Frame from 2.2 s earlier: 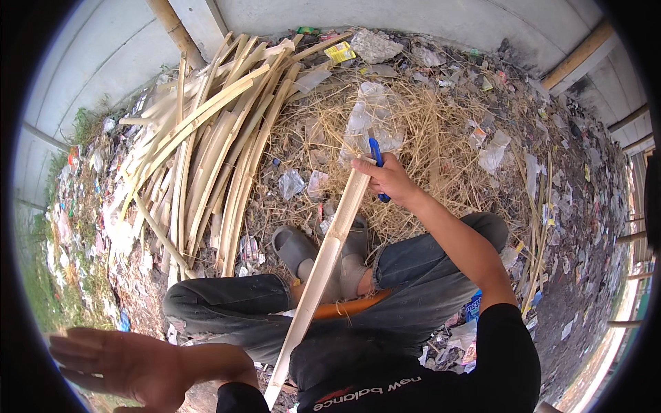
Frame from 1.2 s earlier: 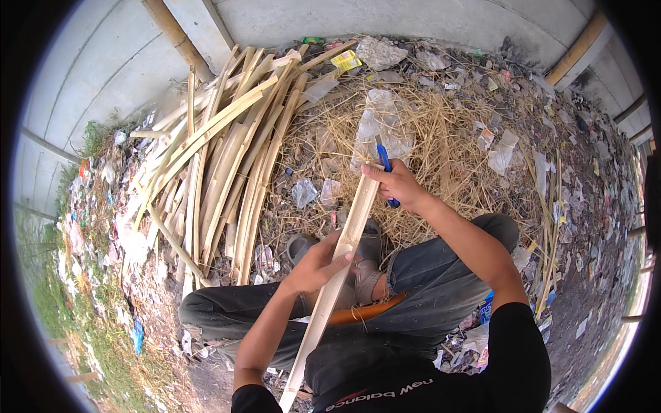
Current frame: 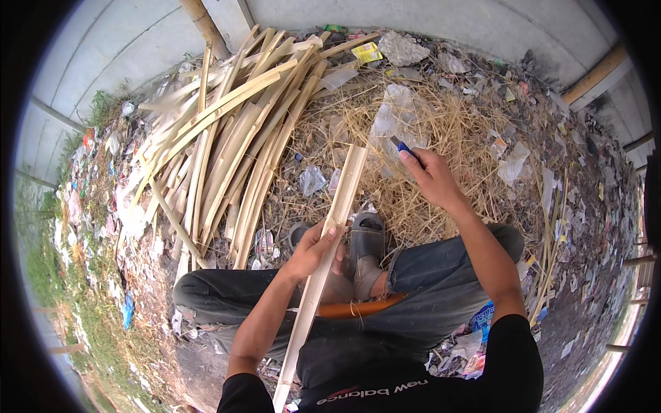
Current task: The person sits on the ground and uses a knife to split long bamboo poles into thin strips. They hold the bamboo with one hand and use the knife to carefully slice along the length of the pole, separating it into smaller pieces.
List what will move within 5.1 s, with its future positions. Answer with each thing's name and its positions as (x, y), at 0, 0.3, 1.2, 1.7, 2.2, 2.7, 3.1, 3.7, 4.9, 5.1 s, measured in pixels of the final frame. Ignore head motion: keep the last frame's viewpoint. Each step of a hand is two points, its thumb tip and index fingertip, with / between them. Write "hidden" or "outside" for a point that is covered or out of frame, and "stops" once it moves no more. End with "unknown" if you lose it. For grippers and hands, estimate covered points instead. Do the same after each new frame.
blue utility knife: (411, 156) (402, 170) (384, 195) (364, 196) (394, 166) (378, 192) (385, 181) (373, 204) (374, 200) (367, 200)
left hand: (332, 226)/(346, 230) (332, 220)/(348, 232) (341, 229)/(342, 207) (333, 223)/(345, 224) (343, 235)/(353, 219) (348, 242)/(345, 213) (347, 244)/(338, 211) (346, 249)/(340, 215) (341, 236)/(351, 222) (338, 233)/(345, 212)
right hand: (403, 154)/(413, 170) (392, 173)/(397, 184) (382, 199)/(394, 207) (353, 205)/(374, 208) (383, 171)/(395, 186) (368, 200)/(385, 206) (376, 184)/(392, 195) (363, 212)/(381, 214) (363, 205)/(376, 211) (358, 203)/(369, 213)

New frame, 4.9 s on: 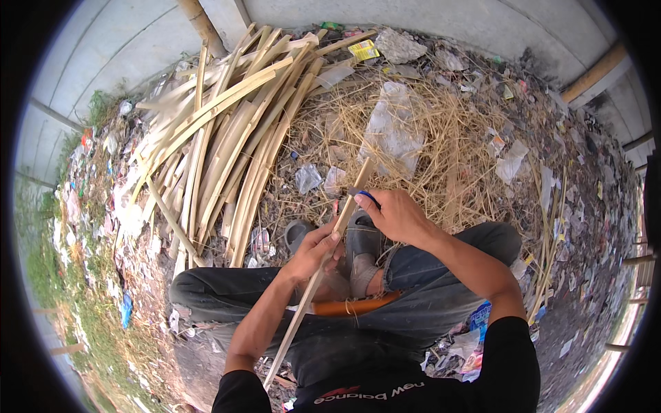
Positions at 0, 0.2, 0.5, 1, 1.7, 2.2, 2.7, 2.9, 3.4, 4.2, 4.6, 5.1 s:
long split bamboo strip: (318, 274) (313, 275) (314, 276) (316, 274) (315, 276) (197, 253) hidden (132, 198) (379, 199) (375, 191) (376, 178) (373, 182)
blue utility knife: (369, 198) (362, 198) (353, 219) (356, 217) (360, 221) (362, 218) (358, 220) (373, 219) (420, 197) (376, 209) (225, 354) (354, 223)
left hand: (336, 234)/(346, 220) (333, 231)/(341, 210) (329, 238)/(343, 217) (329, 239)/(337, 208) (333, 234)/(340, 208) unknown
right hand: (358, 203)/(371, 209) (353, 201)/(364, 211) (343, 222)/(355, 232) (342, 225)/(357, 226) (348, 242)/(378, 251) (355, 246)/(371, 233) (339, 243)/(342, 233) (353, 237)/(340, 217) (415, 149)/(411, 163) (371, 216)/(366, 205) outside (347, 228)/(353, 220)

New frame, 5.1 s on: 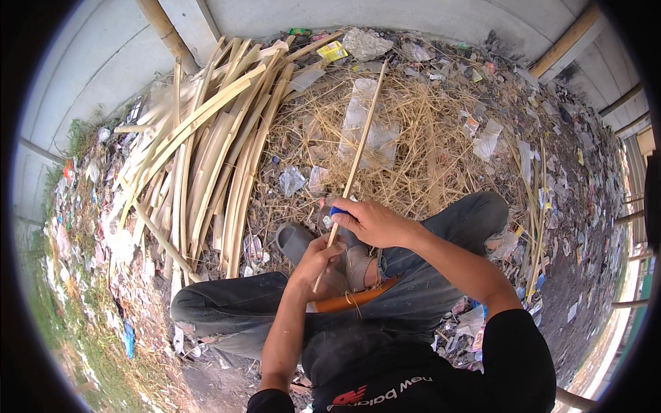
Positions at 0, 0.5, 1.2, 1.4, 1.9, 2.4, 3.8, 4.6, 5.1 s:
long split bamboo strip: (352, 173) (351, 175) (330, 164) (325, 166) (331, 173) (343, 168) (301, 139) (326, 142) (333, 174)
blue utility knife: (341, 213) (342, 237) (364, 161) (344, 193) (334, 229) (379, 161) (321, 188) (329, 237) (359, 150)
left hand: (342, 246)/(344, 241) (341, 255)/(340, 249) (320, 248)/(314, 239) (321, 246)/(315, 240) (323, 254)/(317, 246) (328, 288)/(327, 271) (301, 266)/(283, 249) (307, 277)/(293, 264) (307, 311)/(294, 301)
right hand: (334, 218)/(339, 211) (336, 242)/(352, 245) (357, 171)/(359, 166) (345, 196)/(346, 194) (327, 233)/(344, 236) (378, 159)/(389, 179) (314, 195)/(337, 193) (326, 243)/(347, 234) (353, 151)/(369, 164)

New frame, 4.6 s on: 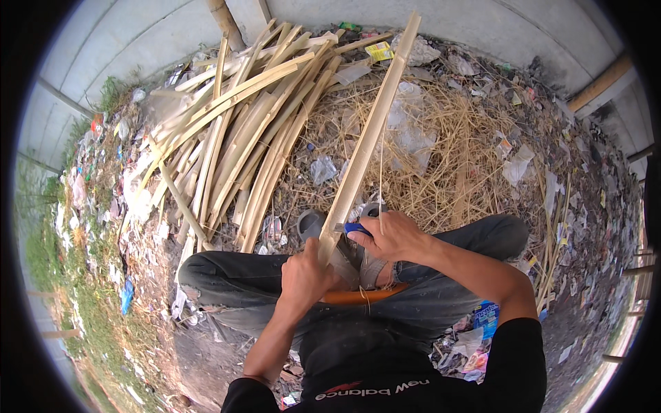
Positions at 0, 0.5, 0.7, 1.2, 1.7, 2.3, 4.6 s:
long split bamboo strip: (370, 137) (371, 169) (375, 164) (371, 140) (376, 161) (399, 213) (392, 179)
blue utility knife: (356, 229) (399, 152) (401, 151) (361, 215) (402, 154) (481, 115) (434, 143)
left hand: (327, 265)/(315, 249) (319, 298)/(308, 286) (316, 295)/(303, 286) (316, 281)/(303, 271) (307, 297)/(296, 283) (295, 334)/(287, 322) unknown
right hand: (352, 234)/(374, 230) (394, 151)/(405, 167) (398, 151)/(406, 172) (358, 223)/(368, 212) (397, 157)/(413, 167) (474, 102)/(477, 125) (424, 139)/(428, 151)

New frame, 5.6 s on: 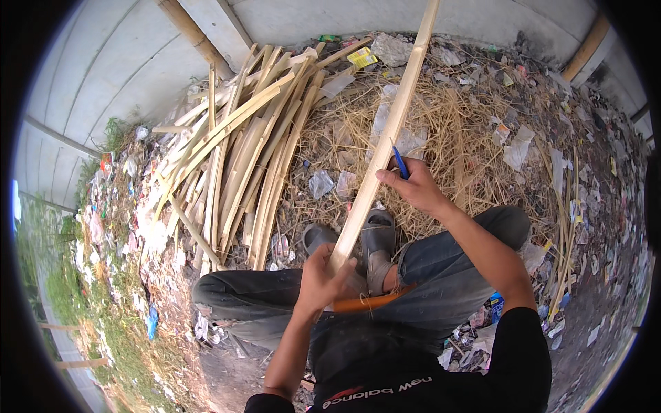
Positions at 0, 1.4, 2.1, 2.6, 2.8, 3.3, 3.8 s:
long split bamboo strip: (391, 131) (356, 175) (376, 186) (337, 165) (368, 170) (395, 191) (345, 189)
blue utility knife: (402, 166) (359, 221) (482, 118) (428, 118) (429, 117) (433, 132) (496, 121)
left hand: (354, 263)/(344, 254) (342, 269)/(342, 231) (303, 343)/(305, 309) (305, 312)/(303, 276) (305, 322)/(304, 288) (303, 325)/(304, 293) (309, 323)/(312, 287)
right hand: (379, 176)/(381, 176) (350, 226)/(373, 228) (477, 106)/(474, 132) (408, 124)/(418, 108) (413, 121)/(421, 100) (425, 146)/(429, 141) (499, 97)/(494, 101)

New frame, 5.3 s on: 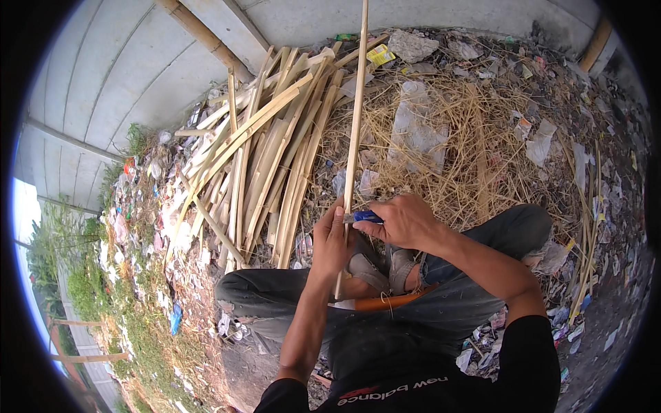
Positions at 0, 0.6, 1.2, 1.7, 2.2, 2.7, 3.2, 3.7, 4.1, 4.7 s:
long split bamboo strip: (353, 150) (365, 154) (363, 159) (344, 142) (364, 160) (373, 183) (350, 172) (375, 179) (365, 177) (356, 182)
blue utility knife: (366, 217) (389, 200) (396, 184) (367, 237) (385, 208) (405, 156) (361, 242) (367, 236) (362, 254) (362, 221)
left hand: (339, 210)/(348, 200) (347, 224)/(359, 213) (343, 239)/(348, 225) (335, 233)/(333, 216) (344, 243)/(343, 228) (350, 258)/(358, 246) (353, 266)/(352, 229) (362, 281)/(362, 243) (352, 282)/(357, 245) (348, 289)/(349, 250)
right hand: (364, 210)/(387, 210) (379, 208)/(397, 208) (386, 189)/(401, 201) (365, 234)/(389, 229) (376, 216)/(396, 215) (391, 165)/(410, 181) (355, 245)/(376, 239) (361, 236)/(384, 237) (357, 256)/(379, 250) (358, 223)/(379, 228)

